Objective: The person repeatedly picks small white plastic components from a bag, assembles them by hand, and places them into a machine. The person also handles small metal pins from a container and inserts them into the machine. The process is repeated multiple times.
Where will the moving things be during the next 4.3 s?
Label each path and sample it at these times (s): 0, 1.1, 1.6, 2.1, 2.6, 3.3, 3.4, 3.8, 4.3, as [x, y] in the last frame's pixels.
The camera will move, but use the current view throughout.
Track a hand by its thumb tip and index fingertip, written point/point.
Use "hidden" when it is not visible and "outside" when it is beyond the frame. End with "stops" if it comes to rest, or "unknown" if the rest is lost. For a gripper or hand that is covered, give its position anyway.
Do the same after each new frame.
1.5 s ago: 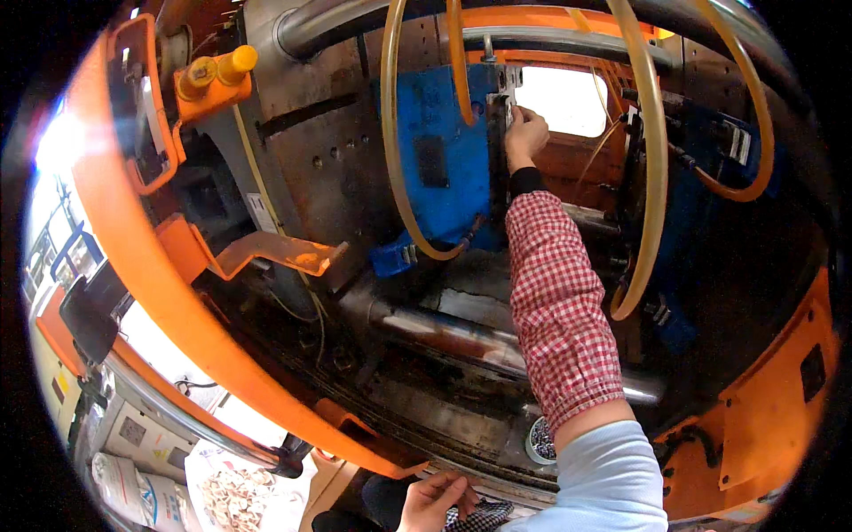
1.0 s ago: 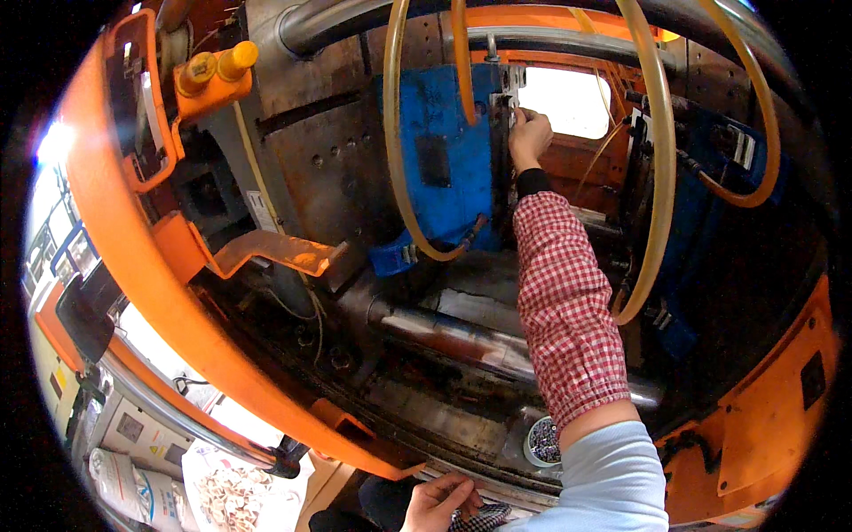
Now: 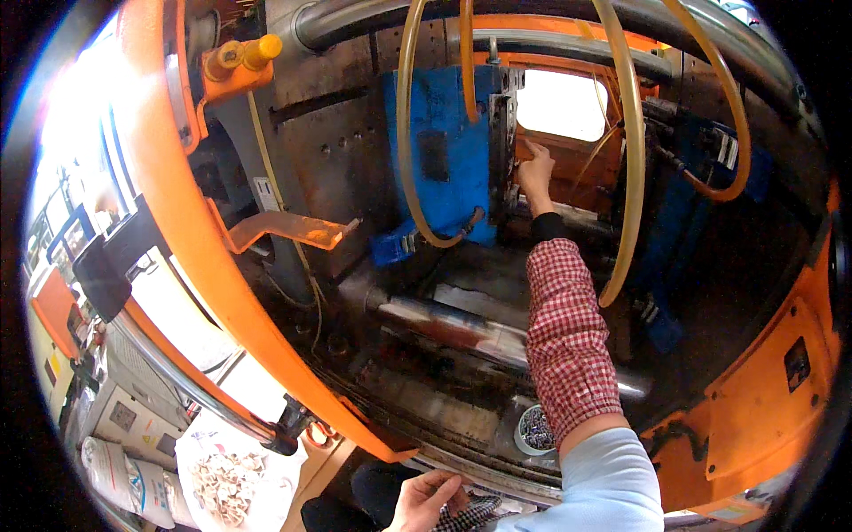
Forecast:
orange sliding safety door: [160, 239] [160, 239] [160, 239] [201, 296] [368, 354] [447, 363] [416, 359] [343, 337] [343, 337]
white plastic runner with discs: hidden hidden hidden hidden hidden hidden hidden [254, 470] outside
left hand: [456, 475]/[469, 481] [458, 482]/[469, 490] [327, 500]/[293, 487] [296, 419]/[294, 415] outside/[587, 529] unknown
right hand: [523, 161]/[523, 140] [520, 192]/[518, 173] [508, 202]/[509, 185] outside/[408, 525] outside [362, 521]/[375, 517] [332, 505]/[337, 500] [253, 474]/[250, 464] [302, 522]/[295, 528]

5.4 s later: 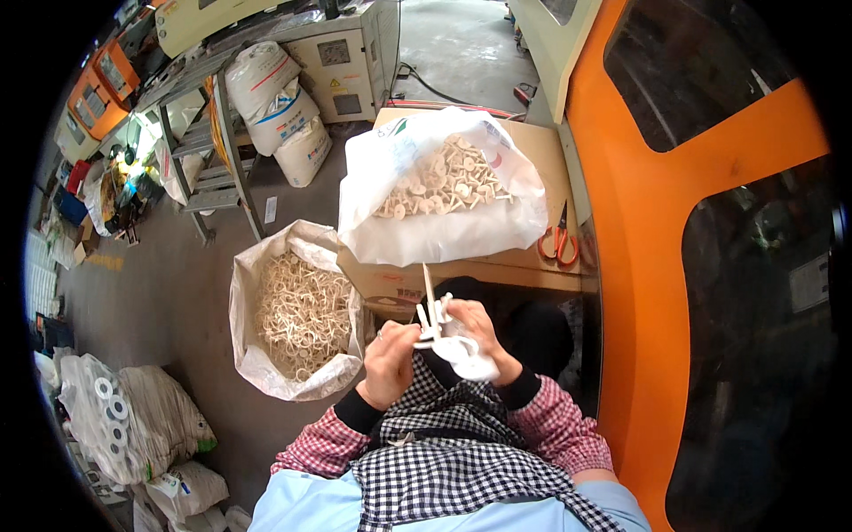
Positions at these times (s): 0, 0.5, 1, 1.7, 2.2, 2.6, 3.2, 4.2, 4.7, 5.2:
white plastic runner with discs: [439, 327] [411, 279] [418, 292] [426, 278] [432, 294] [430, 301] [428, 345] [414, 304] [440, 346] [435, 377]
left hand: [411, 337]/[418, 330] [410, 304]/[415, 308] [424, 318]/[432, 322] [410, 303]/[413, 298] [407, 303]/[409, 299] [406, 316]/[408, 315] [413, 339]/[416, 326] [414, 319]/[422, 318] [416, 338]/[414, 330] [418, 363]/[417, 354]
right hand: [446, 303]/[440, 328] [426, 292]/[416, 286] [444, 336]/[438, 313] [466, 207]/[460, 225] [451, 270]/[445, 267] [428, 305]/[434, 288] [440, 309]/[441, 322] [430, 332]/[429, 309] [446, 326]/[446, 327] [445, 291]/[453, 314]

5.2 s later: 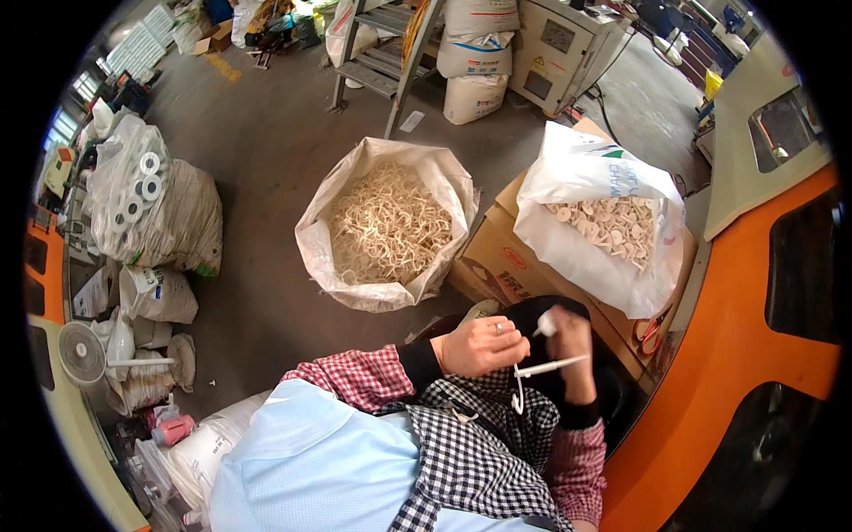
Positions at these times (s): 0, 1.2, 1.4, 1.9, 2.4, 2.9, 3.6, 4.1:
orange sliding safety door: [772, 426] hidden hidden hidden [812, 400] [809, 326] hidden hidden
left hand: [515, 352]/[524, 344] outside outside outside [731, 450]/[742, 438] [771, 363]/[774, 349] [629, 525]/outside [622, 525]/outside
right hand: [565, 307]/[555, 329] [559, 401]/[558, 396] [555, 424]/[555, 419] [541, 450]/[544, 444] [585, 529]/[592, 524] outside outside outside

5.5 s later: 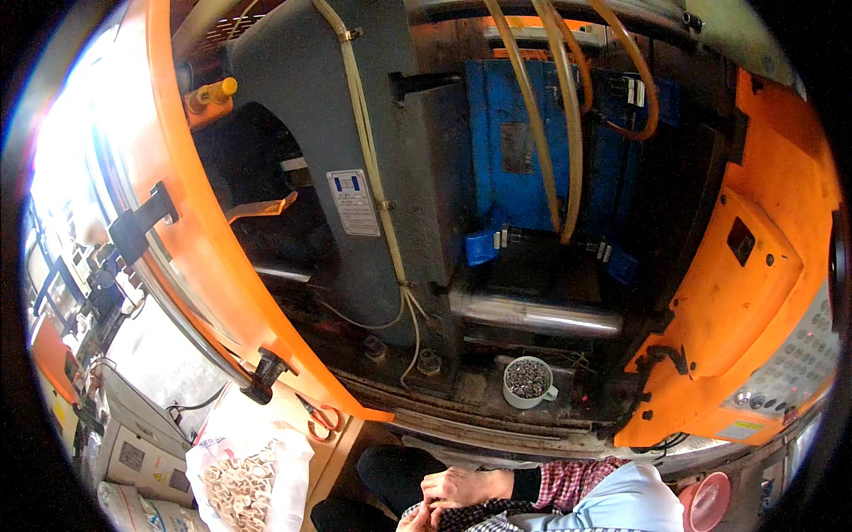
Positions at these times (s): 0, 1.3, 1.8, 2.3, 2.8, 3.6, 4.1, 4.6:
white plastic runner with discs: hidden [454, 141] [465, 143] [489, 190] [292, 489] stops
bunch of small metal pins: hidden [409, 497] [408, 506] [407, 516] outside [431, 406] [424, 427] [425, 426]
left hand: [424, 503]/[436, 502] [406, 479]/[414, 477] [402, 488]/[409, 486] [399, 501]/[409, 504] outside [415, 392]/[431, 382] [413, 405]/[428, 406] [413, 405]/[430, 406]
right hand: [432, 509]/[431, 501] [448, 265]/[440, 271] [489, 133]/[479, 140] [524, 153]/[524, 156] [289, 489]/[289, 482] [464, 206]/[466, 204] [461, 169]/[464, 168] [464, 165]/[468, 168]

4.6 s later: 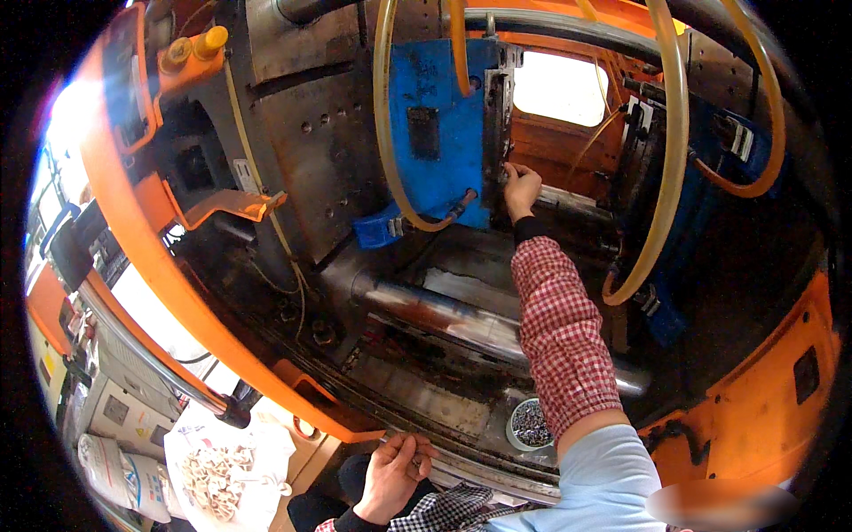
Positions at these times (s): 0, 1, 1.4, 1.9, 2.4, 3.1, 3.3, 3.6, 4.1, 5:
bunch of small metal pins: [415, 460] [401, 402] [397, 385] [410, 421] [419, 422] [403, 395] [400, 410] [414, 427] [418, 430] [397, 424]
left hand: [407, 437]/[424, 440] [394, 391]/[410, 399] [388, 372]/[412, 377] [405, 403]/[425, 408] [414, 405]/[429, 410] [391, 376]/[418, 388] [396, 390]/[412, 381] [411, 415]/[424, 407] [413, 420]/[427, 412] [383, 406]/[407, 419]
right hand: [508, 165]/[512, 168] [419, 343]/[418, 335] [447, 273]/[442, 268] [508, 146]/[512, 148] [505, 159]/[509, 146] [410, 394]/[409, 380] [444, 265]/[445, 258] [513, 124]/[518, 125] [509, 118]/[512, 118] [409, 426]/[408, 409]

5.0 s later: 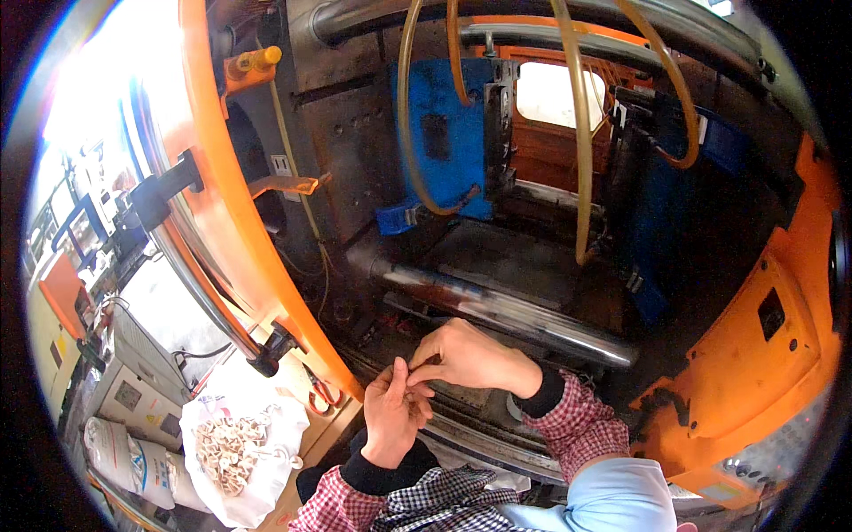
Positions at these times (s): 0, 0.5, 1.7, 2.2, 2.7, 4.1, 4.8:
orange sliding safety door: [184, 213] [184, 213] [184, 213] [177, 200] [322, 254] [359, 277] [359, 277]
white plastic runner with discs: [276, 455] [276, 455] [276, 455] [276, 455] [276, 455] [270, 468] outside
left hand: [395, 361]/[416, 374] [341, 376]/[372, 369] [272, 404]/[226, 390] [263, 335]/[268, 340] [517, 497]/[515, 472] outside/[321, 531] outside
right hand: [417, 376]/[417, 363] [511, 142]/[512, 137] [506, 121]/[502, 107] [368, 418]/[371, 415] [370, 516]/[381, 508] [265, 438]/[266, 441] [326, 530]/outside

